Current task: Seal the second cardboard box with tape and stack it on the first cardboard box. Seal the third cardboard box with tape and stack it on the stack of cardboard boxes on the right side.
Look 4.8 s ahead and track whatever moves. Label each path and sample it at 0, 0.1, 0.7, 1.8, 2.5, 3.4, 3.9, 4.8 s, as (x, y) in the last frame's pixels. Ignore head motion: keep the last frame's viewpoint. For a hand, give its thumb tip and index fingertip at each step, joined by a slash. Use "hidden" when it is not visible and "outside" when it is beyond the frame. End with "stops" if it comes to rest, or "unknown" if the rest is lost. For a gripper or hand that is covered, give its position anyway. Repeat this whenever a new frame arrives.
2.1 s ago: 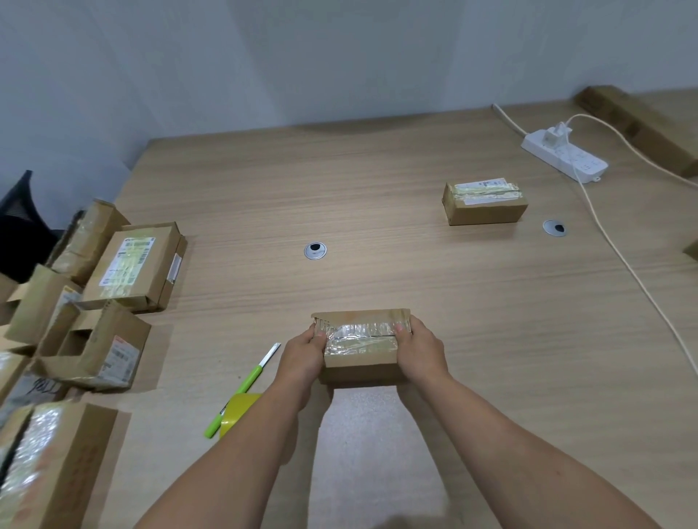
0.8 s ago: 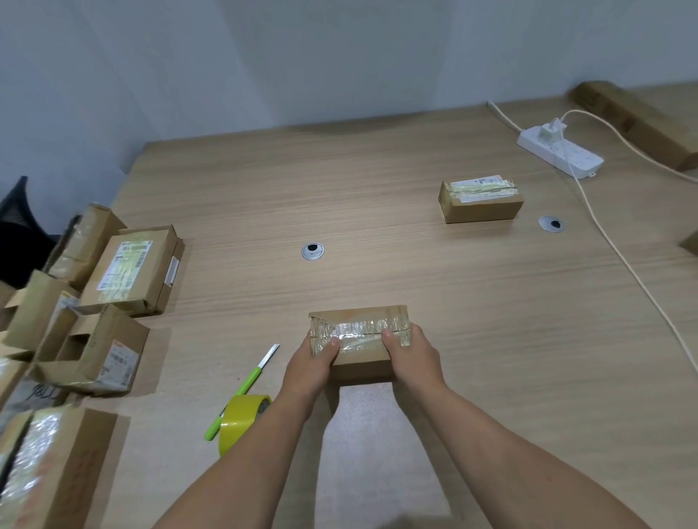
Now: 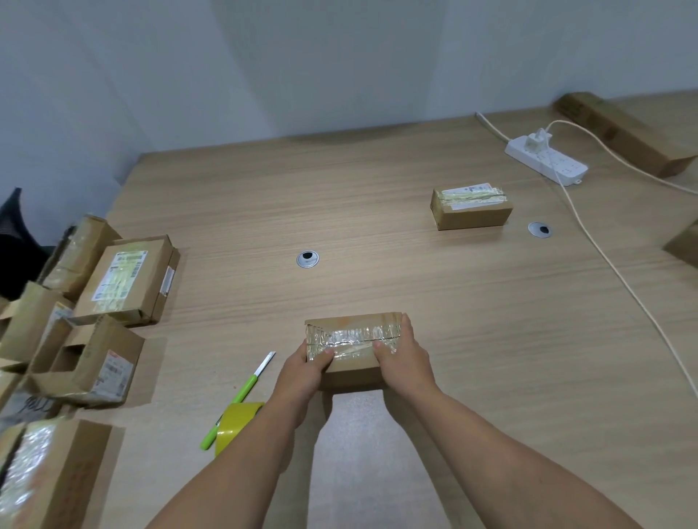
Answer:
plain taped cardboard box: (354, 349) (354, 351) (394, 338) (484, 268) (473, 239) (470, 221) stops
left hand: (334, 349)/(331, 342) (328, 352)/(328, 341) (360, 328)/(353, 325) (485, 239)/(464, 249) (463, 216)/(448, 224) (459, 192)/(435, 212) (430, 269)/(411, 276) (223, 375)/(230, 377)
right hand: (377, 338)/(406, 311) (387, 338)/(404, 312) (459, 316)/(442, 315) (557, 241)/(537, 246) (536, 208)/(518, 219) (534, 203)/(526, 211) (488, 271)/(476, 285) (279, 349)/(285, 375)

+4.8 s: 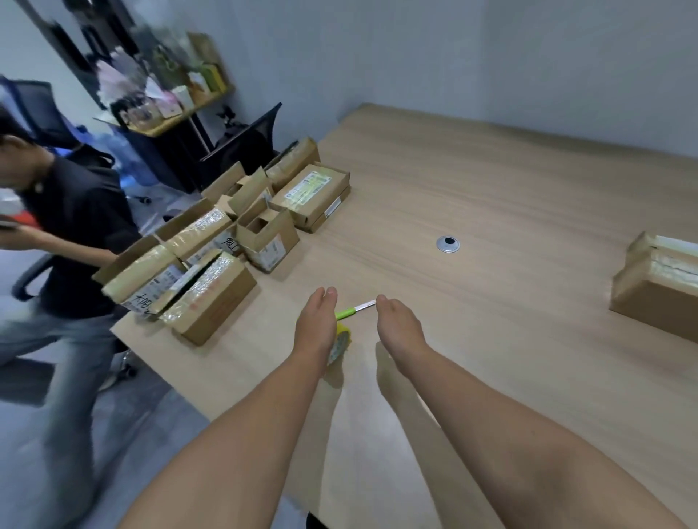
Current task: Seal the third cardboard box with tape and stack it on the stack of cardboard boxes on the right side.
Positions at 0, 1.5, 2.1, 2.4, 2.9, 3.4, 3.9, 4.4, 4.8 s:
cardboard box with red print: (207, 297) (243, 312) (269, 310) (293, 295) (365, 267) (456, 283) (472, 339) (478, 365) (468, 354)
left hand: (336, 287)/(339, 294) (185, 261)/(186, 278) (213, 263)/(218, 278) (237, 251)/(246, 268) (327, 222)/(329, 237) (441, 237)/(436, 255) (480, 291)/(479, 305) (489, 325)/(486, 334) (419, 318)/(427, 328)
right hand: (383, 296)/(376, 318) (222, 281)/(226, 298) (254, 279)/(257, 300) (291, 272)/(289, 284) (373, 252)/(362, 267) (479, 285)/(460, 285) (494, 347)/(475, 347) (496, 399)/(484, 397) (545, 364)/(530, 363)

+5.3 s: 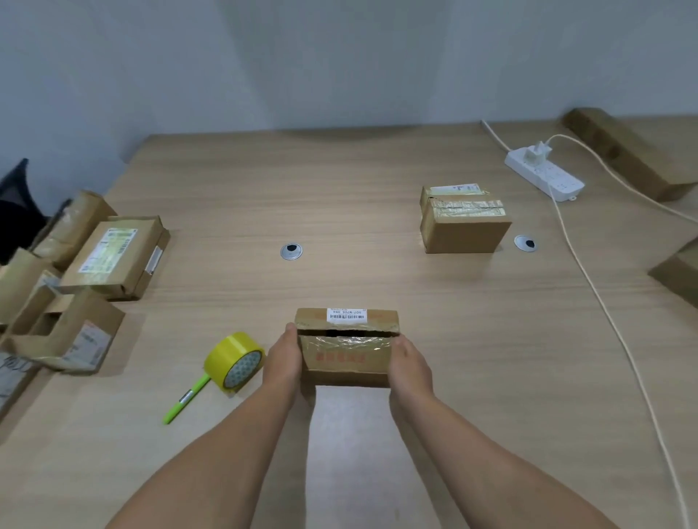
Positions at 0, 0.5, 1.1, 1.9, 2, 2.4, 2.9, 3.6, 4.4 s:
yellow tape roll: (234, 362) (234, 362) (232, 366) (201, 380) (203, 381) (193, 376) (198, 360) (223, 369) (269, 334)
left hand: (289, 322)/(313, 338) (277, 326)/(292, 337) (237, 335)/(229, 346) (200, 356)/(190, 377) (201, 362)/(185, 381) (183, 358)/(167, 375) (187, 337)/(179, 353) (216, 334)/(249, 317) (292, 297)/(305, 288)
right hand: (402, 339)/(387, 335) (414, 342)/(412, 345) (280, 397)/(277, 404) (238, 368)/(225, 377) (228, 379)/(214, 388) (210, 368)/(197, 382) (236, 346)/(232, 348) (268, 295)/(255, 293) (334, 274)/(323, 263)

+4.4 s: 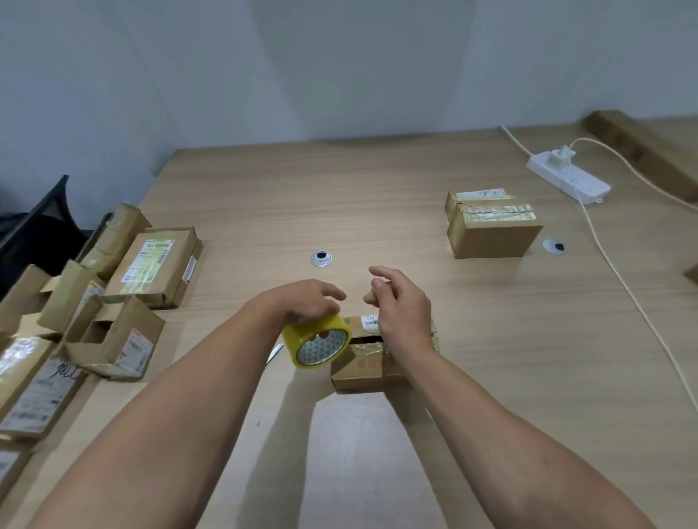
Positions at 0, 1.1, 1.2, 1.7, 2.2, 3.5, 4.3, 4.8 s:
yellow tape roll: (317, 339) (346, 355) (346, 354) (352, 345) (360, 340) (359, 343) (362, 343) (370, 343)
left hand: (336, 303)/(347, 294) (380, 334)/(377, 332) (380, 333)/(376, 334) (380, 326)/(363, 331) (380, 325)/(366, 323) (380, 332)/(365, 327) (377, 329)/(368, 323) (383, 327)/(373, 322)
right hand: (380, 280)/(369, 270) (455, 330)/(469, 315) (454, 331)/(469, 318) (455, 330)/(467, 318) (452, 337)/(457, 331) (454, 328)/(447, 337) (435, 335)/(436, 349) (419, 322)/(428, 318)

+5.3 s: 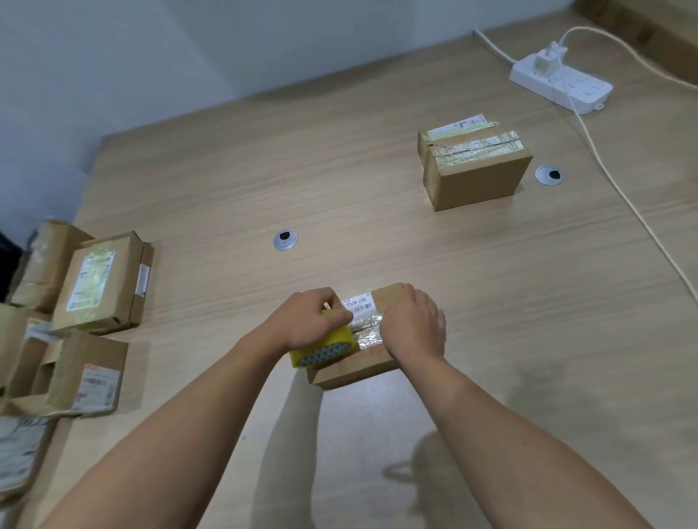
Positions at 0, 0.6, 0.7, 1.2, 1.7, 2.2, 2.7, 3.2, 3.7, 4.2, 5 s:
cardboard box with red print: (363, 335) (358, 336) (357, 336) (353, 338) stops
yellow tape roll: (324, 339) (317, 339) (315, 338) (301, 348) (283, 355) (284, 357) (277, 357) (270, 370) (259, 387) (273, 388) (277, 384)
left hand: (352, 311)/(339, 315) (318, 323)/(308, 344) (320, 318)/(307, 339) (320, 317)/(296, 340) (314, 330)/(286, 339) (317, 332)/(291, 342) (292, 338)/(278, 359) (289, 345)/(270, 363) (285, 359)/(264, 370) (295, 359)/(276, 369) (296, 357)/(274, 373)
right hand: (400, 308)/(406, 287) (389, 295)/(399, 297) (388, 295)/(396, 295) (394, 294)/(395, 295) (393, 295)/(399, 281) (385, 292)/(383, 287) (387, 294)/(386, 284) (387, 294)/(385, 281) (385, 293)/(384, 278) (356, 322)/(377, 279) (353, 314)/(374, 281)

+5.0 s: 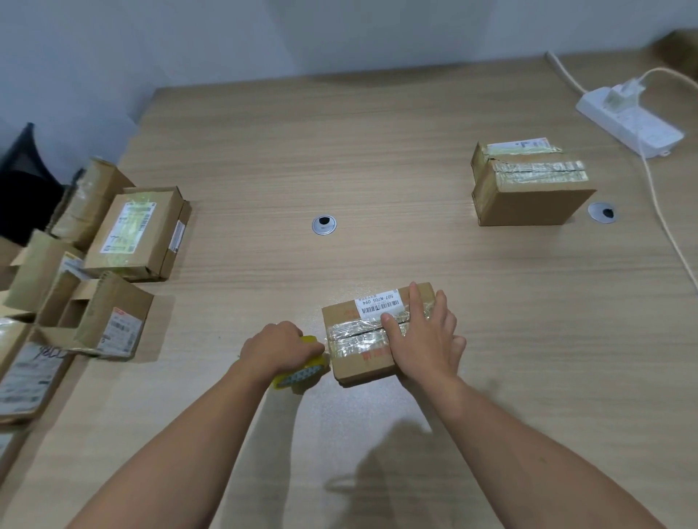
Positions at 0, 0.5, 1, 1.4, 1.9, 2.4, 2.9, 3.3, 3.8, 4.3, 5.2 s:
cardboard box with red print: (382, 333) (389, 331) (390, 331) (391, 330) (409, 320) (384, 303) (388, 309) (392, 312) (394, 311) (394, 303) (399, 304)
yellow tape roll: (300, 365) (309, 345) (310, 346) (312, 346) (347, 315) (332, 285) (361, 275) (376, 270) (369, 274) (339, 286) (337, 301)
left hand: (322, 342)/(298, 353) (326, 334)/(312, 344) (321, 329)/(300, 348) (320, 329)/(301, 346) (341, 306)/(352, 308) (327, 270)/(340, 273) (377, 241)/(368, 274) (360, 252)/(368, 269) (371, 255)/(365, 274) (344, 268)/(333, 287) (347, 287)/(339, 295)
right hand: (389, 311)/(415, 283) (416, 297)/(437, 276) (422, 294)/(441, 274) (425, 293)/(440, 274) (453, 286)/(455, 273) (423, 287)/(433, 273) (400, 262)/(398, 250) (404, 267)/(405, 232) (405, 256)/(405, 234) (407, 259)/(409, 232) (402, 263)/(403, 229)

